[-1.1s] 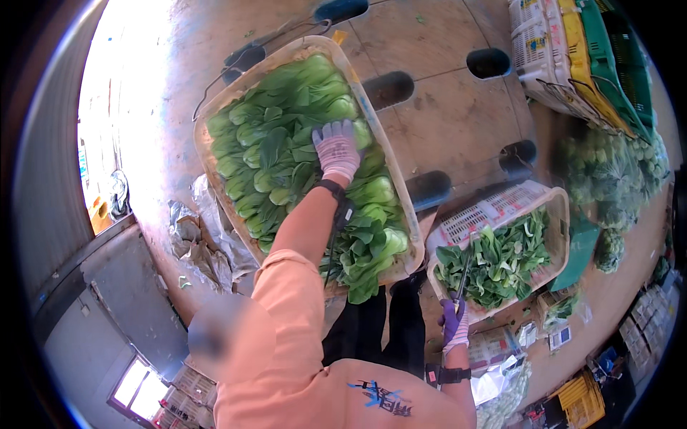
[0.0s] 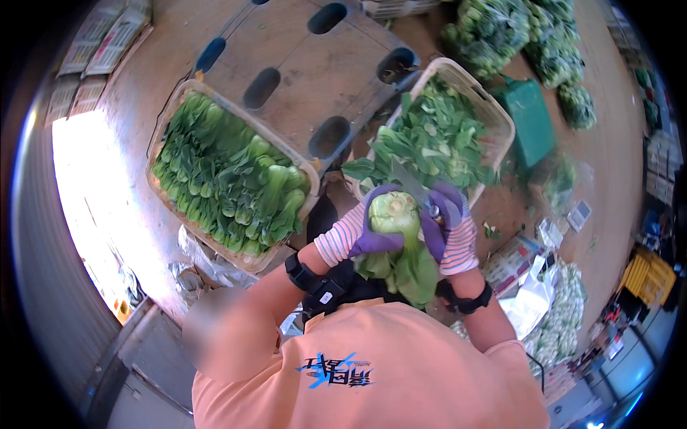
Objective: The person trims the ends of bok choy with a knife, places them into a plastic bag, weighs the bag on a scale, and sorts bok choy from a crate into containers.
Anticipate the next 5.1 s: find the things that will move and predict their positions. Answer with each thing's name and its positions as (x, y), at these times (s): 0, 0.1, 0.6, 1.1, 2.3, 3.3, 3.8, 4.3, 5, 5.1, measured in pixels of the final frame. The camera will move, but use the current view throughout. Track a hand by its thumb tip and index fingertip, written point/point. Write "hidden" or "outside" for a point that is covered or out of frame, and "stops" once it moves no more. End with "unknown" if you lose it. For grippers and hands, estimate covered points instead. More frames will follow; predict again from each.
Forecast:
knife with steel blade: (413, 188) (418, 225) (420, 240) (418, 236) (426, 208) (464, 190) (463, 186) (464, 191) (430, 199) (448, 186)
head of bok choy: (397, 236) (405, 233) (418, 246) (412, 250) (407, 263) (413, 227) (424, 256) (408, 264) (388, 258) (382, 261)
outer bok choy leaf: hidden hidden hidden hidden hidden hidden hidden hidden (437, 276) (450, 263)
left hand: (399, 243)/(397, 189) (410, 233)/(409, 201) (430, 255)/(418, 218) (427, 254)/(414, 223) (410, 243)/(418, 231) (419, 238)/(400, 196) (426, 241)/(431, 211) (409, 257)/(421, 219) (400, 251)/(402, 221) (395, 253)/(399, 223)
right hand: (427, 220)/(432, 197) (436, 241)/(438, 218) (442, 253)/(444, 239) (438, 251)/(438, 239) (434, 240)/(425, 222) (444, 215)/(447, 201) (443, 225)/(443, 204) (451, 202)/(456, 191) (429, 244)/(427, 227) (449, 221)/(446, 209)

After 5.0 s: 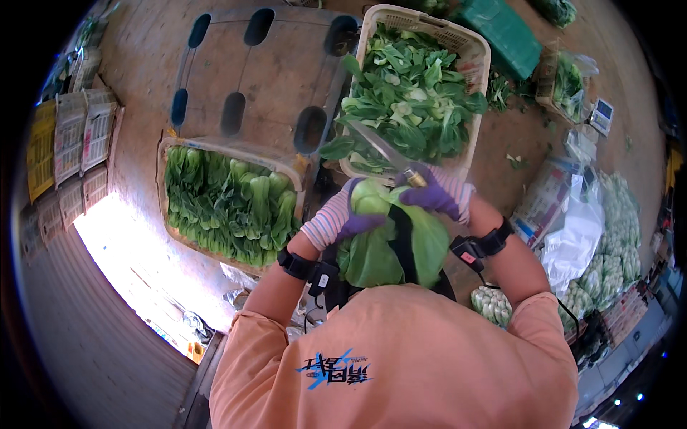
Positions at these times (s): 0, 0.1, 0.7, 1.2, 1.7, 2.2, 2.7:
knife with steel blade: (386, 153) (402, 131) (370, 190) (446, 142) (426, 136) (451, 126) (399, 157)
head of bok choy: (371, 231) (364, 235) (374, 222) (378, 210) (414, 204) (442, 208) (397, 201)
outer bok choy leaf: (426, 236) (438, 216) hidden hidden hidden hidden hidden
left hand: (380, 219)/(375, 187) (373, 223)/(373, 190) (378, 207)/(381, 182) (393, 215)/(369, 170) (392, 181)/(395, 159) (401, 148)/(388, 125) (403, 209)/(404, 177)
right hand: (401, 202)/(399, 184) (417, 168)/(413, 156) (403, 198)/(398, 182) (447, 169)/(447, 162) (434, 175)/(411, 161) (474, 164)/(429, 160) (413, 190)/(407, 166)

